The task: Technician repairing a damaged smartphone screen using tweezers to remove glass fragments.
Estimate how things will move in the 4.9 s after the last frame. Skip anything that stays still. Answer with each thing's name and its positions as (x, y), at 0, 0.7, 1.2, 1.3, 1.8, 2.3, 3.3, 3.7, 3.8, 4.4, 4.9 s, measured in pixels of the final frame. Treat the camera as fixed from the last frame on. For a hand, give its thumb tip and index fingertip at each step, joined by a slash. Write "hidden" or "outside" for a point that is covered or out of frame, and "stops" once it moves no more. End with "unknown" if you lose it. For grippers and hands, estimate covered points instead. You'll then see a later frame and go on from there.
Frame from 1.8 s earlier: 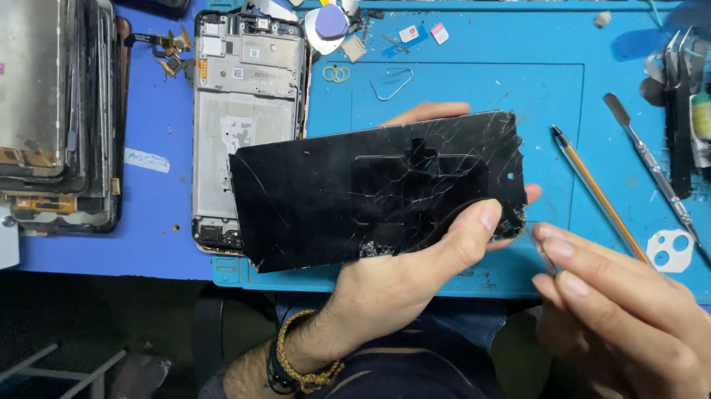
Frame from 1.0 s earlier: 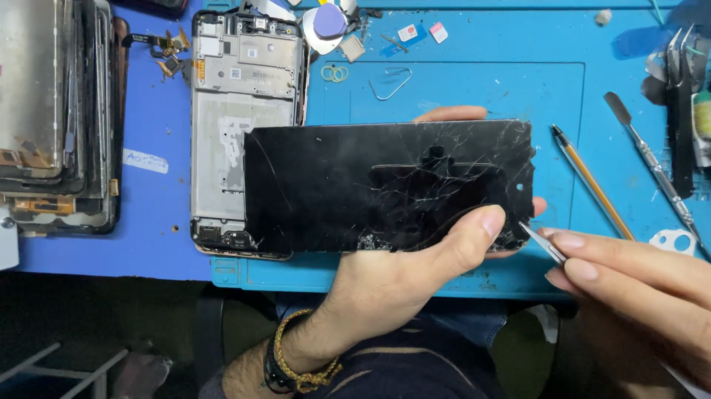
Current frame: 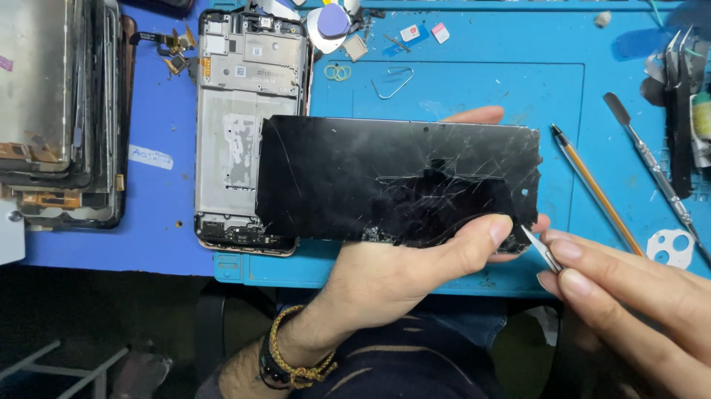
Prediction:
cracked black phone screen: (399, 183) (396, 190) (395, 187) (397, 186) (398, 184) (397, 188) (384, 194) (386, 196) (389, 196) stops
thin metal scalpel: (553, 262) (592, 270) (561, 262) (561, 262) (553, 265) (555, 264) (628, 264) (569, 282) (571, 277) (681, 260) (656, 252)
left hand: (503, 229)/(498, 123) (503, 228)/(484, 126) (499, 224)/(486, 123) (502, 224)/(487, 127) (498, 231)/(490, 133) (502, 234)/(493, 133) (498, 218)/(462, 112) (499, 219)/(464, 117) (501, 219)/(466, 117) stops
right hand: (561, 300)/(566, 269) (583, 270)/(603, 278) (571, 318)/(573, 260) (571, 313)/(575, 260) (573, 303)/(565, 265) (540, 277)/(575, 261) (574, 216)/(594, 217) (521, 251)/(533, 235) (528, 250)/(545, 237) (604, 231)/(596, 218) (594, 221)/(614, 215)

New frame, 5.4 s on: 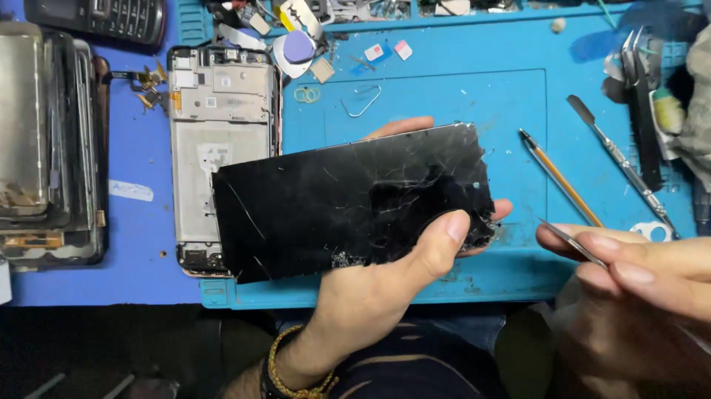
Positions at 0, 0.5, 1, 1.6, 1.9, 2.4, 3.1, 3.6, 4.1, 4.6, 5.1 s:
cracked black phone screen: (355, 204) (357, 202) (353, 202) (355, 201) (353, 202) (355, 202) (356, 201) (356, 200) (361, 198) (366, 198) (369, 200)
thin metal scalpel: (593, 258) (543, 269) (530, 262) (524, 265) (560, 261) (534, 264) (532, 265) (525, 263) (529, 264) (530, 266) (523, 257)
left hand: (460, 221)/(429, 122) (467, 222)/(446, 139) (460, 219)/(438, 128) (458, 223)/(436, 136) (454, 224)/(428, 119) (458, 227)/(431, 128) (457, 225)/(429, 132) (456, 226)/(433, 133) (462, 230)/(449, 135) (468, 238)/(455, 137) (469, 243)/(459, 145)
right hand: (621, 280)/(603, 247) (577, 313)/(556, 270) (545, 303)/(538, 271) (535, 308)/(534, 272) (590, 305)/(575, 263) (552, 310)/(543, 271) (544, 311)/(551, 277) (541, 297)/(536, 268) (535, 286)/(542, 270) (556, 303)/(536, 271) (549, 287)/(538, 255)

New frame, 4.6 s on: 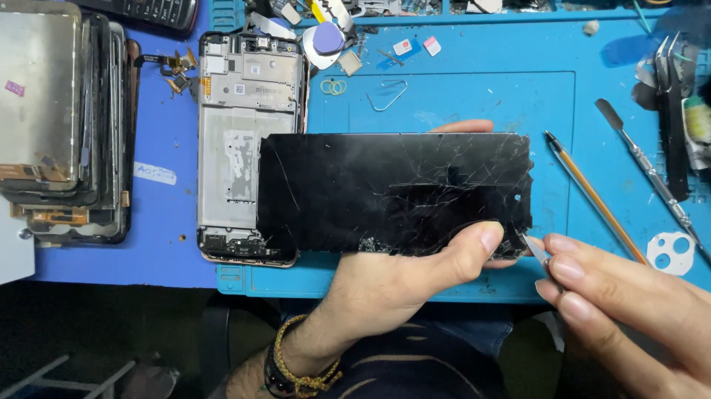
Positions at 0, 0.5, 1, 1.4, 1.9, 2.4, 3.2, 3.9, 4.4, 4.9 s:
cracked black phone screen: (394, 194) (397, 195) (400, 195) (402, 195) (401, 195) (402, 196) (391, 203) (382, 205) stops
thin metal scalpel: (550, 272) (543, 262) (541, 269) (541, 271) (543, 270) (541, 272) (617, 252) (573, 263) (611, 271) (644, 274)
left hand: (497, 238)/(487, 138) (498, 244)/(491, 146) (497, 251)/(495, 157) (496, 256)/(496, 153) (495, 255)/(497, 163) (494, 255)/(497, 163) (496, 243)/(495, 148) (491, 233)/(463, 131) (497, 237)/(464, 128) (498, 236)/(462, 131)
right hand: (575, 310)/(556, 277) (568, 294)/(559, 261) (563, 298)/(557, 270) (566, 298)/(557, 267) (577, 301)/(556, 263) (568, 299)/(550, 259) (600, 267)/(651, 251) (533, 239)/(559, 223) (560, 236)/(577, 218) (582, 234)/(582, 246)

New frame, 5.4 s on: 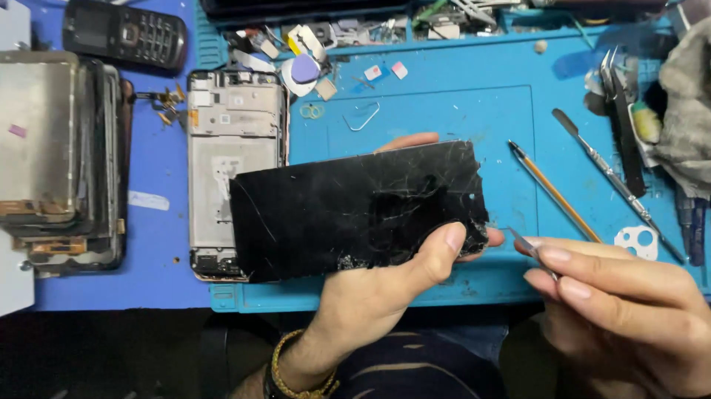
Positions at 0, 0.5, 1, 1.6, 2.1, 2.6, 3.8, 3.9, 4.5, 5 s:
cracked black phone screen: (360, 213) (361, 209) (363, 210) (359, 216) (369, 216) (370, 211) (369, 207) (368, 207) (372, 206) (374, 205)
thin metal scalpel: (542, 264) (519, 266) (514, 264) (492, 236) (499, 242) (509, 271) (518, 256) (518, 255) (521, 260) (519, 270)
left hand: (458, 235)/(434, 144) (459, 232)/(437, 162) (458, 232)/(439, 156) (457, 247)/(437, 157) (462, 257)/(459, 177) (459, 254)/(461, 164) (465, 245)/(454, 159) (463, 243)/(451, 160) (456, 239)/(454, 158) (461, 252)/(459, 164)
right hand: (546, 302)/(579, 276) (523, 303)/(535, 273) (518, 303)/(524, 274) (509, 260)/(494, 228) (521, 263)/(508, 235) (522, 291)/(535, 292) (543, 302)/(531, 276) (542, 302)/(530, 272) (544, 307)/(531, 276) (545, 318)/(531, 286)

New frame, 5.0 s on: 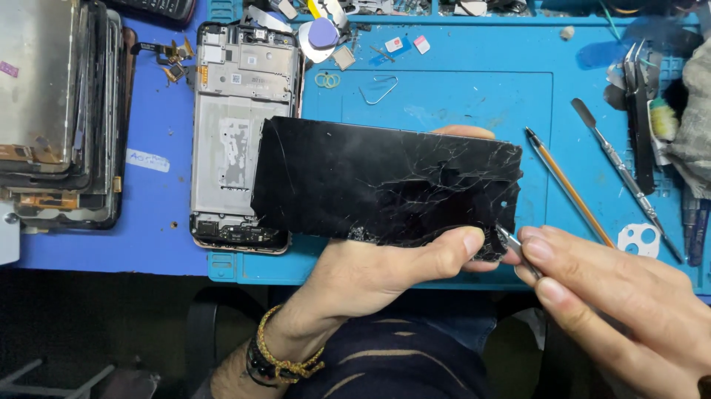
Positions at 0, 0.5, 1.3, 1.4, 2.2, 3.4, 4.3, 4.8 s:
cracked black phone screen: (387, 185) (388, 184) (383, 190) (384, 192) (387, 205) (361, 196) (368, 195) (376, 186)
thin metal scalpel: (527, 262) (524, 260) (542, 259) (543, 260) (513, 246) (600, 283) (578, 267) (539, 257)
left hand: (475, 239)/(478, 149) (477, 241)/(485, 148) (485, 232)/(480, 143) (488, 231)/(479, 143) (495, 246)/(485, 153) (465, 214)/(431, 116) (471, 216)/(444, 120) (478, 215)/(452, 120)
right hand: (548, 311)/(540, 278) (551, 312)/(535, 275) (513, 258)/(554, 243) (514, 256)/(560, 241) (520, 253)/(511, 218) (547, 228)/(560, 216) (546, 239)/(581, 238) (523, 276)/(564, 257)

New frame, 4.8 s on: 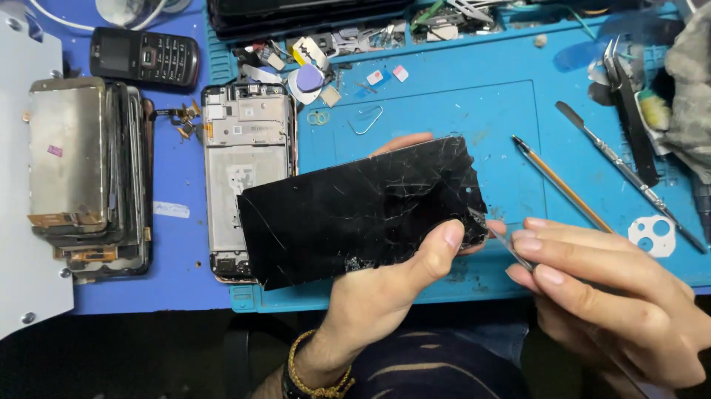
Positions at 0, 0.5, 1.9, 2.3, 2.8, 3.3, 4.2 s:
cracked black phone screen: (363, 213) (363, 219) (363, 216) (369, 222) (383, 235) (351, 222) (354, 219)
thin metal scalpel: (527, 264) (507, 255) (509, 249) (508, 249) (531, 272) (606, 296) (574, 263)
left hand: (459, 231)/(428, 143) (464, 239)/(465, 215) (462, 229)/(424, 143) (467, 241)/(428, 152) (487, 256)/(459, 165) (440, 223)/(418, 154) (441, 222)/(427, 160)
right hand: (518, 283)/(546, 263) (509, 286)/(517, 255) (512, 291)/(518, 259) (513, 268)/(528, 255) (526, 278)/(538, 263) (563, 242)/(563, 212) (521, 227)/(554, 216)

